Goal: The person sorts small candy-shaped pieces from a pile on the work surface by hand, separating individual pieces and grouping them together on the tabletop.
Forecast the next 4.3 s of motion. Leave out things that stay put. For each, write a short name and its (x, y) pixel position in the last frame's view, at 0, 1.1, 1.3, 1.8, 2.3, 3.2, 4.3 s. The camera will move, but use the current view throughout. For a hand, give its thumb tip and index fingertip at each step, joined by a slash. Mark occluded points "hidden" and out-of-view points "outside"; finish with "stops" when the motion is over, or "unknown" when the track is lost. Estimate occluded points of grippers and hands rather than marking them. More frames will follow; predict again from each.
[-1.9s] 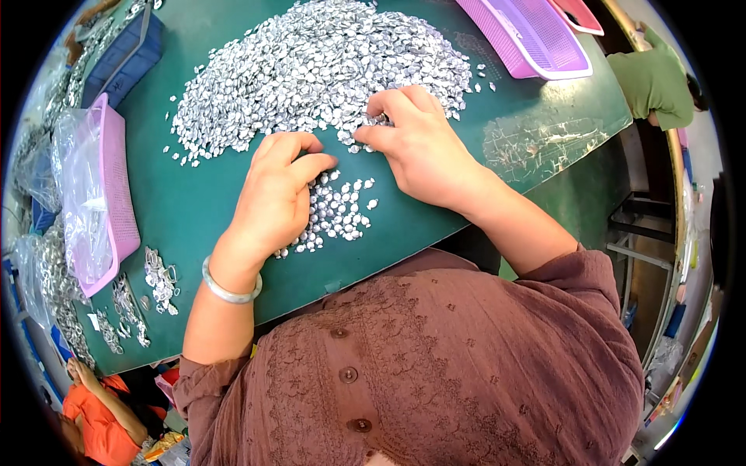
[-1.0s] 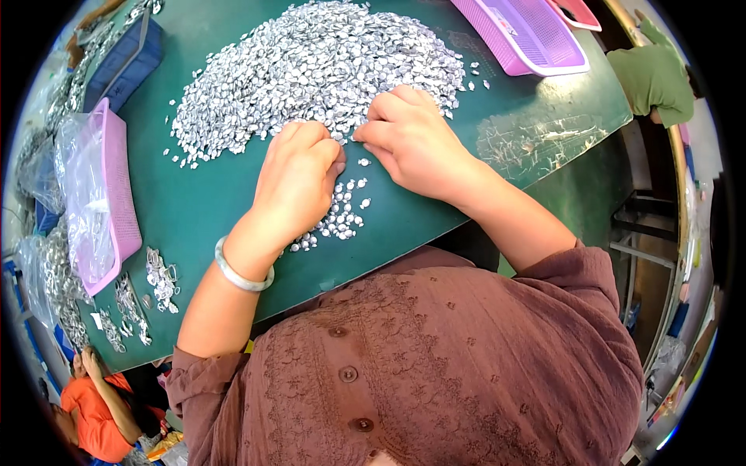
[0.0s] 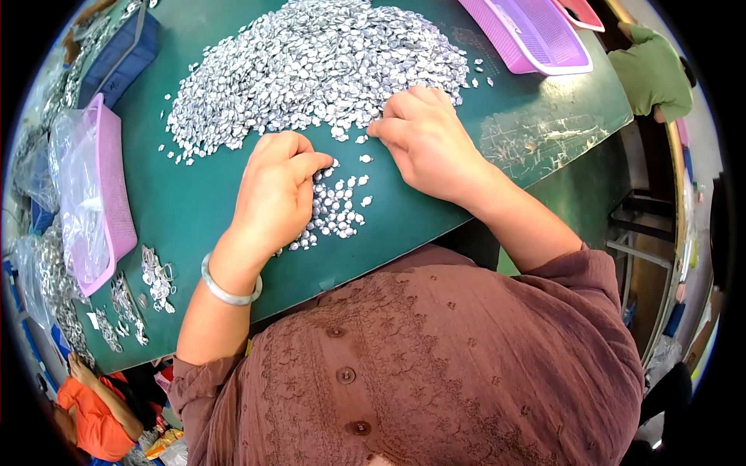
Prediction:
left hand: (303, 167)/(325, 159) (327, 147)/(328, 140) (320, 152)/(322, 144) (327, 148)/(314, 147) (327, 151)/(326, 148) (303, 170)/(320, 162) (281, 158)/(302, 147)
right hand: (387, 139)/(375, 139) (353, 144)/(353, 144) (367, 147)/(363, 145) (366, 143)/(359, 140) (369, 143)/(362, 141) (379, 159)/(358, 155) (349, 157)/(347, 156)

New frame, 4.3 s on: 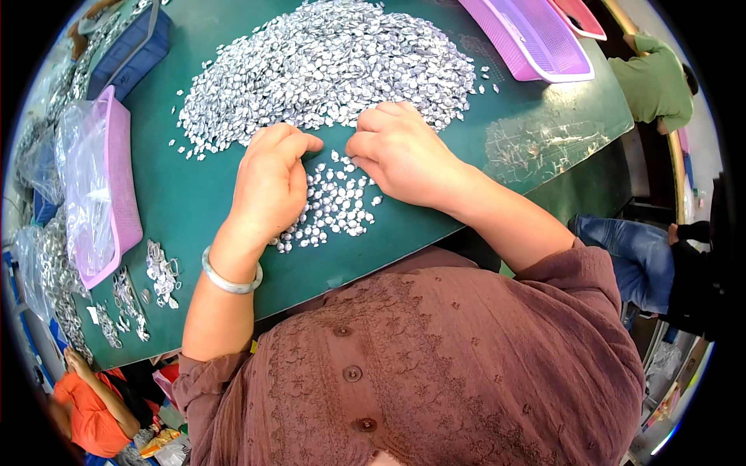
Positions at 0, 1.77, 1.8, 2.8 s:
left hand: (293, 157)/(314, 147) (326, 165)/(333, 164) (325, 164)/(332, 165) (319, 157)/(333, 165)
right hand: (359, 158)/(358, 158) (336, 150)/(336, 155) stops

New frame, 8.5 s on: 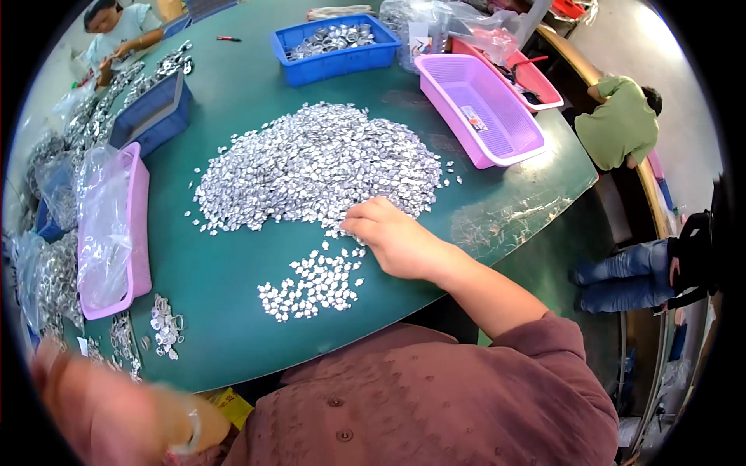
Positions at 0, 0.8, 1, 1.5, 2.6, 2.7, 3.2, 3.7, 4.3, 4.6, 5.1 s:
right hand: (370, 238)/(345, 222) (368, 267)/(347, 260) (367, 256)/(343, 242) (365, 258)/(341, 247) (355, 237)/(342, 230) (361, 239)/(349, 232) (360, 257)/(342, 248) (362, 249)/(341, 240) (349, 232)/(330, 226) (350, 233)/(332, 227) (341, 233)/(335, 231)

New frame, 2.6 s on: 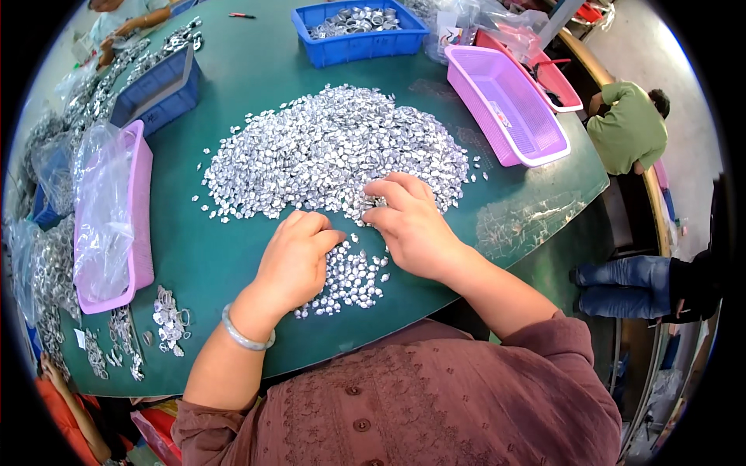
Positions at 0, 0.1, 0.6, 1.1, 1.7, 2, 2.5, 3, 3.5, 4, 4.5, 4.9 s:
left hand: (315, 248)/(341, 236) (315, 249)/(341, 236) (322, 252)/(349, 240) (319, 252)/(346, 240) (307, 239)/(331, 224) (311, 241)/(336, 225) (305, 239)/(330, 226) (308, 241)/(330, 232) (306, 240)/(329, 229) (308, 240)/(329, 231) (311, 242)/(337, 227) (314, 246)/(341, 234)
right hand: (381, 228)/(367, 220) (386, 230)/(374, 222) (384, 248)/(365, 238) (386, 240)/(364, 229) (373, 221)/(354, 214) (374, 223)/(355, 216) (365, 222)/(358, 220) (360, 222)/(353, 221) (361, 232)/(360, 230) (368, 221)/(362, 220) (377, 243)/(355, 228) (384, 233)/(361, 219)

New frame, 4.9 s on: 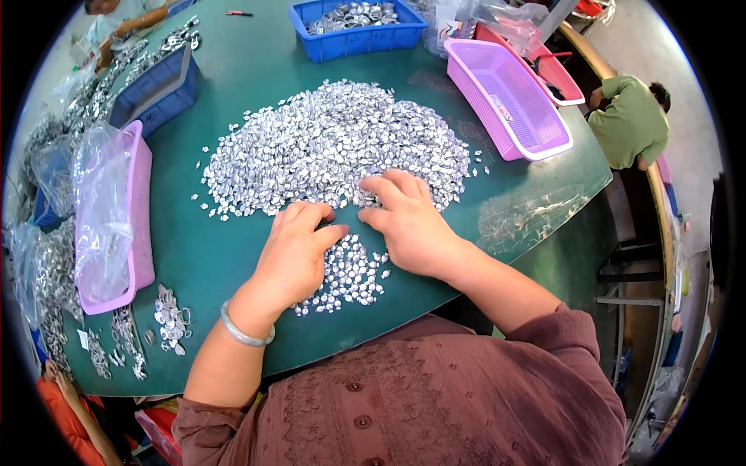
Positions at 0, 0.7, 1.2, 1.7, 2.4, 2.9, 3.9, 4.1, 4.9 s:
small cluster of silver candy-shaped pieces: (347, 275) (347, 275) (343, 284) (317, 288) (313, 299) (326, 292) (311, 281) stops
silver candy-shaped piece: hidden hidden hidden hidden hidden hidden (378, 256) (378, 260) (372, 272)
left hand: (314, 244)/(341, 231) (322, 246)/(347, 231) (318, 253)/(341, 241) (287, 273)/(297, 250) (309, 315)/(290, 261) (364, 316)/(370, 273) (362, 293)/(370, 269) (361, 293)/(370, 272) (358, 280)/(367, 264)
right hand: (384, 229)/(362, 216) (379, 249)/(358, 235) (359, 287)/(349, 252) (344, 297)/(331, 250) (312, 300)/(295, 248) (393, 243)/(383, 225) (395, 275)/(387, 250) (395, 266)/(386, 242) (409, 247)/(395, 237)

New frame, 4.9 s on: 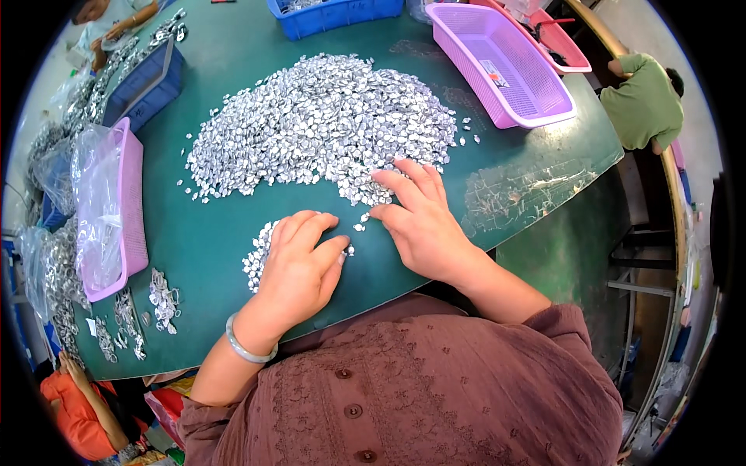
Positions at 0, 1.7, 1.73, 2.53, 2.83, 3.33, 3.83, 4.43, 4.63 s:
left hand: (335, 258)/(343, 242) (350, 213)/(349, 201) (351, 213)/(349, 202) (318, 212)/(330, 205) (314, 218)/(334, 210) (309, 222)/(331, 213) (304, 222)/(324, 211) (326, 239)/(356, 226) (331, 238)/(361, 226)

